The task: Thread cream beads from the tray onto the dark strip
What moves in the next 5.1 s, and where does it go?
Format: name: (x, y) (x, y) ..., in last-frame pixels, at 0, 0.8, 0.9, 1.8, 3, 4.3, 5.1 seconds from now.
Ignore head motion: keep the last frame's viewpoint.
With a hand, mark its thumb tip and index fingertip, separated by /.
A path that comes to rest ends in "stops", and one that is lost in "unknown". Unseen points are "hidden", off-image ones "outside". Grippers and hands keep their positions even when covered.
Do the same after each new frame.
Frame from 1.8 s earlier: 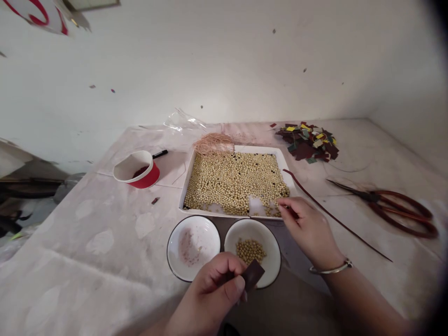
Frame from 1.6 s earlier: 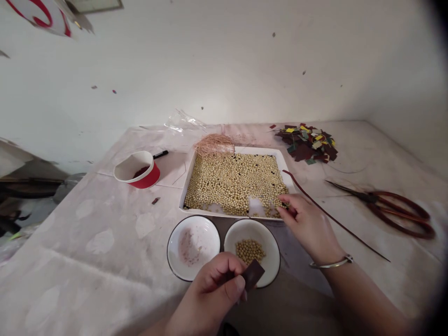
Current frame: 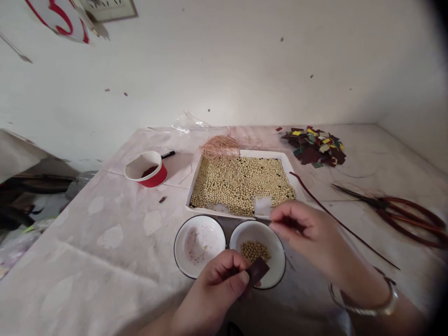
dark brown flat strip: (256, 273) (247, 272) (247, 272) (253, 268) (251, 269) (252, 266) (255, 268)
left hand: (251, 273)/(249, 284) (245, 267)/(245, 276) (245, 267)/(246, 277) (243, 270)/(245, 279) stops
right hand: (272, 223)/(272, 224) (248, 263)/(255, 274) (249, 260)/(255, 271) (286, 204)/(282, 203) (267, 263)/(266, 272) (287, 205)/(282, 204) (283, 211)/(281, 212)

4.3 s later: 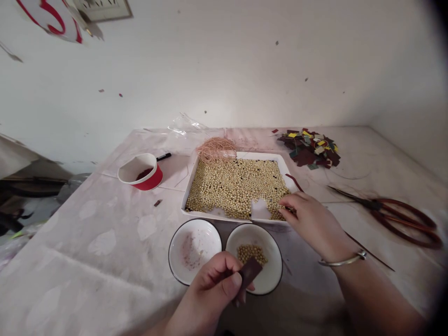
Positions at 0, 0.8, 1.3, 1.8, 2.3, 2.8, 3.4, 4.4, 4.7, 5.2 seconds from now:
right hand: (284, 208)/(279, 207) (280, 214)/(278, 214) (279, 215)/(276, 216) (280, 216)/(278, 219) (277, 216)/(272, 211) (277, 215)/(275, 216) (276, 215)/(271, 207) (276, 215)/(278, 219) (276, 214)/(279, 219) (277, 215)/(274, 216)

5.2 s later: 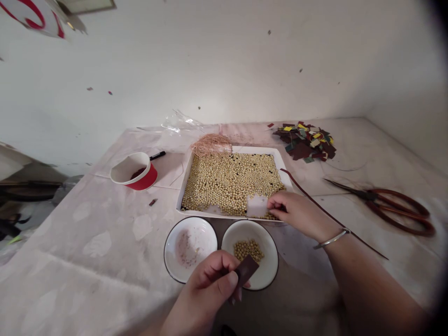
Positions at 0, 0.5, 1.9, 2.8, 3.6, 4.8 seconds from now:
right hand: (272, 210)/(270, 211) (272, 211)/(274, 216) (272, 208)/(272, 213) (273, 206)/(270, 202) (272, 208)/(273, 212) (280, 201)/(280, 203)

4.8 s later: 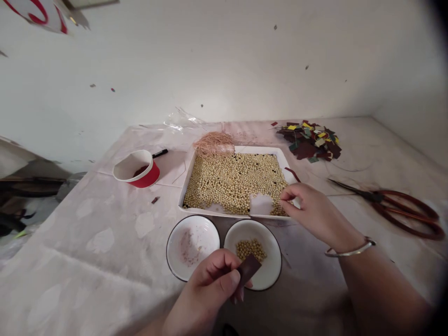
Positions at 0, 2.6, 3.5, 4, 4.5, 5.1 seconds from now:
right hand: (284, 201)/(283, 203) (268, 228)/(259, 230) (267, 204)/(259, 194) (267, 204)/(268, 208) (275, 200)/(274, 203) (241, 263)/(249, 274)

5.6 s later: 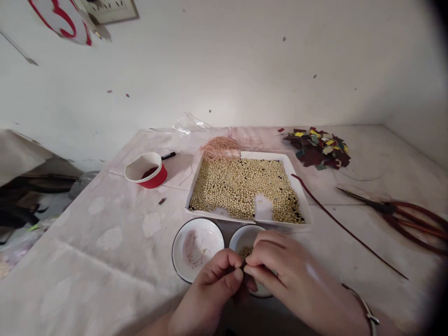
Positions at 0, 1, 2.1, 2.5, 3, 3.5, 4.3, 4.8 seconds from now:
dark brown flat strip: (244, 279) (250, 271) (251, 272) (251, 271) (251, 271) (251, 270) (250, 268) hidden
right hand: (249, 264)/(258, 277) (282, 208)/(277, 208) (279, 215)/(280, 219) stops

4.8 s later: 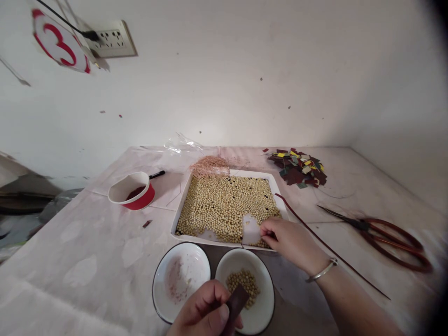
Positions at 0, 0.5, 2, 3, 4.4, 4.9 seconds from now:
right hand: (267, 235)/(265, 239) (268, 234)/(265, 236) (268, 236)/(267, 240) (265, 236)/(257, 230) (266, 234)/(264, 237) (266, 235)/(265, 239)

